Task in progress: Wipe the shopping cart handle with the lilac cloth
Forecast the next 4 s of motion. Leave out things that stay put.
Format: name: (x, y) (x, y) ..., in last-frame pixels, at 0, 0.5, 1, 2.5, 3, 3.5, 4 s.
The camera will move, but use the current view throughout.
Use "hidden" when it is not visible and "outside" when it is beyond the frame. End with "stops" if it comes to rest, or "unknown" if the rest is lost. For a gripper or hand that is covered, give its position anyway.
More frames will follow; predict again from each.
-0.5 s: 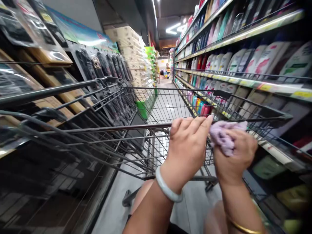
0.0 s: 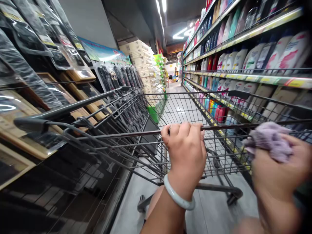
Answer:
lilac cloth: (254, 141) (262, 142) (248, 144) (265, 136) (228, 139) (213, 146) (211, 149)

